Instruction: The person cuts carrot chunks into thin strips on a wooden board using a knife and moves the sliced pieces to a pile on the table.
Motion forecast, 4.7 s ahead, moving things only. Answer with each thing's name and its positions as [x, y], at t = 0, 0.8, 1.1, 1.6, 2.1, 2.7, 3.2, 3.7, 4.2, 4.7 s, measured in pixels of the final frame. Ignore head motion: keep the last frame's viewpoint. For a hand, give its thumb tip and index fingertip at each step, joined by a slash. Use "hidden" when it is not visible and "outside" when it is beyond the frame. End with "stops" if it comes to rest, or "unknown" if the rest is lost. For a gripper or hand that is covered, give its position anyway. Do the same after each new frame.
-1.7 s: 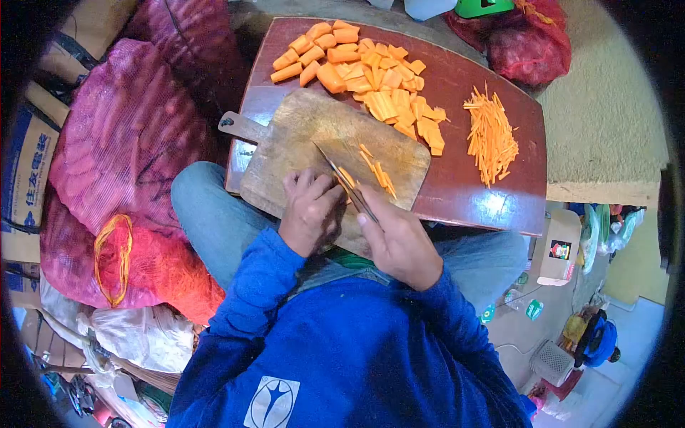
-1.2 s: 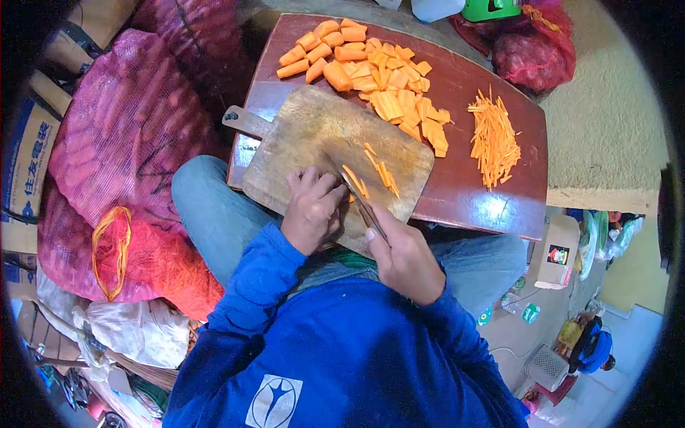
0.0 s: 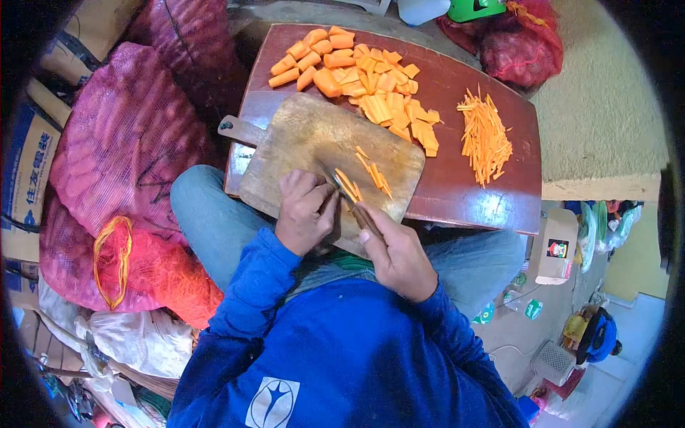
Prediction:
kitchen knife with striped blade: [351, 201] [401, 200] [369, 201] [386, 200] [391, 210] [355, 203] [387, 172] [388, 202] [383, 223] [383, 218]
stack of carrot slices: [375, 108] [375, 108] [375, 108] [375, 108] [375, 108] [375, 108] [375, 108] [375, 108] [381, 109] [388, 103]
small bunch of thin carrot strips: [375, 172] [386, 167] [387, 169] [387, 169] [395, 170] [397, 173] [395, 166] [388, 165] stops
left hand: [334, 197]/[333, 192] [357, 180]/[355, 172] [352, 161]/[345, 129] [371, 167]/[371, 128] [388, 190]/[400, 147] [339, 135]/[349, 113] [337, 144]/[343, 127] [361, 158]/[370, 145] [376, 118]/[374, 98] [380, 110]/[382, 97]
right hand: [365, 234]/[362, 202] [404, 221]/[403, 190] [384, 244]/[383, 206] [390, 246]/[393, 209] [383, 245]/[381, 208] [372, 249]/[366, 213] [402, 220]/[403, 187] [393, 245]/[395, 208] [395, 272]/[399, 237] [396, 262]/[399, 231]

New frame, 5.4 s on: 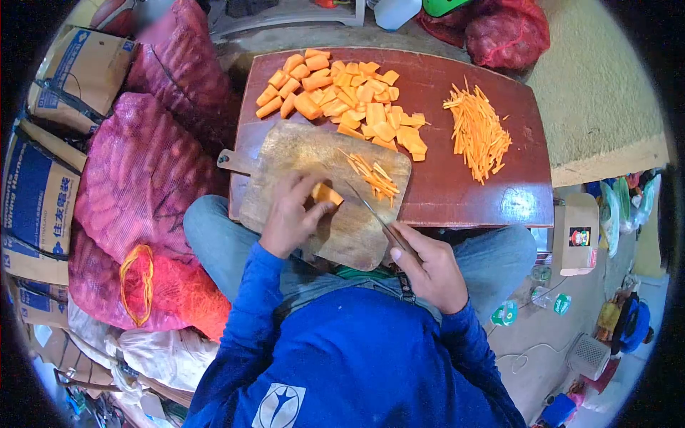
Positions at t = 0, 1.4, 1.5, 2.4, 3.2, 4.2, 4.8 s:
kitchen knife with striped blade: [380, 220] [347, 223] [337, 212] [323, 203] [317, 200] [318, 208] [327, 220]
left hand: [326, 205]/[323, 179] [329, 222]/[328, 203] [327, 222]/[328, 204] [322, 229]/[322, 208] [323, 228]/[322, 206] [319, 229]/[320, 204] [298, 203]/[294, 205]
right hand: [396, 252]/[394, 223] [363, 253]/[359, 223] [353, 243]/[350, 214] [342, 231]/[337, 204] [336, 230]/[331, 200] [338, 237]/[332, 207] [348, 246]/[343, 222]

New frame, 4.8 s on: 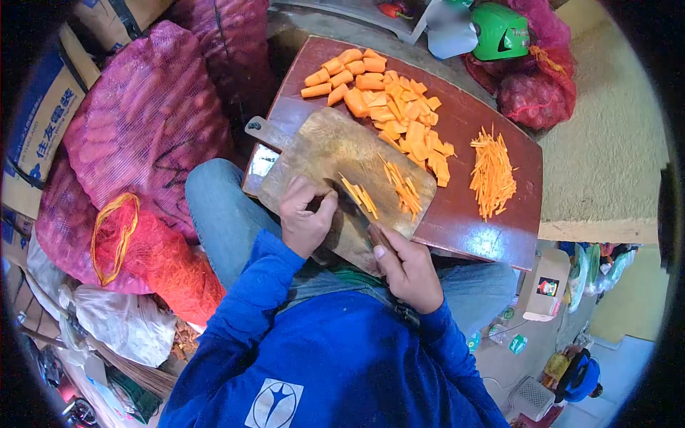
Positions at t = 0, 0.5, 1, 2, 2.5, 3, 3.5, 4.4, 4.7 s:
kitchen knife with striped blade: [362, 219] [389, 210] [390, 217] [387, 227] [393, 221] [399, 215] [393, 205] [367, 200] [369, 215]
stack of carrot slices: hidden hidden hidden [397, 116] [391, 121] [356, 134] [352, 190] [356, 200] [356, 203]
left hand: [333, 195]/[329, 196] [341, 190]/[343, 182] [374, 133]/[375, 126] [388, 124]/[388, 115] [384, 121]/[383, 115] [347, 134]/[356, 128] [347, 205]/[347, 187] [349, 226]/[360, 206] [348, 224]/[358, 205]
right hand: [378, 250]/[376, 225] [403, 244]/[405, 218] [399, 250]/[400, 222] [391, 257]/[395, 226] unknown

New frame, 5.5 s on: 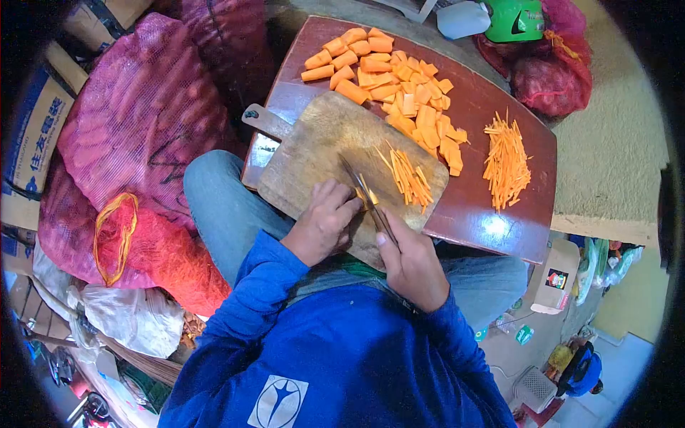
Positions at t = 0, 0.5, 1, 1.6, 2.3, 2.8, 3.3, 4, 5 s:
kitchen knife with striped blade: [370, 203] [368, 199] [375, 216] [365, 200] [369, 199] [399, 189] [404, 189] [388, 205] [395, 220]
left hand: [348, 226]/[362, 202] [347, 222]/[359, 200] [346, 223]/[359, 200] [345, 222]/[358, 199] [349, 216]/[354, 206] [349, 207]/[348, 203] [385, 194]/[385, 181] [355, 147]/[349, 121] [407, 183]/[413, 151]
right hand: [381, 237]/[381, 207] [380, 238]/[379, 207] [380, 247]/[380, 214] [380, 241]/[377, 212] [384, 241]/[384, 211] [412, 222]/[413, 200] [416, 229]/[414, 204] [398, 257]/[411, 224] [393, 257]/[402, 231]

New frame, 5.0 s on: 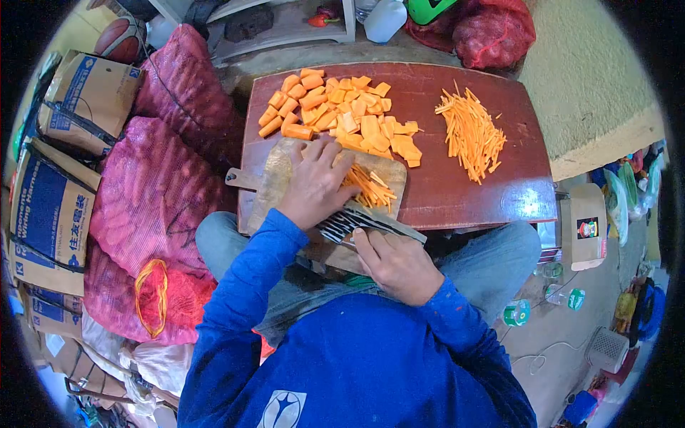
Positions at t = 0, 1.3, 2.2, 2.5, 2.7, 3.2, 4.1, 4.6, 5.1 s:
kitchen knife with striped blade: [353, 225] [378, 249] [342, 230] [336, 224] [322, 209] [315, 210] [321, 223] [313, 219] [305, 210]
stack of carrot slices: hidden [304, 190] [318, 209] [315, 210] [319, 211] [315, 210] [319, 214] [311, 212] [310, 212]
left hand: [359, 190]/[351, 161] [297, 188]/[296, 174] [328, 228]/[324, 213] [327, 229]/[325, 211] [326, 231]/[324, 209] [324, 229]/[322, 212] [319, 232]/[316, 215] stops
right hand: [364, 258]/[361, 233] [377, 266]/[374, 245] [364, 259]/[360, 228] [352, 255]/[350, 222] [342, 236]/[337, 209] [336, 236]/[328, 210] [341, 252]/[335, 223] [331, 247]/[324, 214] [329, 237]/[321, 211]

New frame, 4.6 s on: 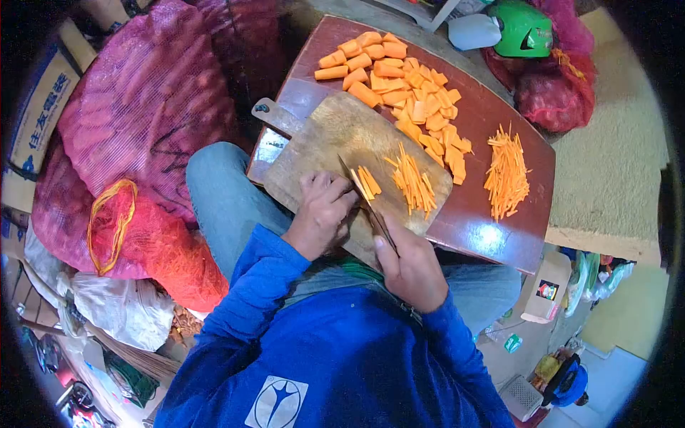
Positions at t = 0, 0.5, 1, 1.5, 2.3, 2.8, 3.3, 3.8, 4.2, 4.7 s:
kitchen knife with striped blade: [367, 203] [361, 189] [358, 188] [363, 201] [384, 199] [400, 196] [389, 203] [381, 213] [382, 211] [375, 209]
left hand: [348, 213]/[357, 195] [347, 213]/[357, 194] [349, 208]/[355, 193] [345, 213]/[355, 194] [346, 202]/[345, 196] [346, 199]/[345, 197] stops
right hand: [377, 241]/[382, 203] [379, 230]/[377, 198] [374, 228]/[371, 196] [378, 240]/[377, 207] [397, 236]/[399, 205] [414, 228]/[416, 204] [401, 238]/[404, 213] [388, 241]/[393, 218] [387, 243]/[395, 214] [380, 245]/[391, 215]

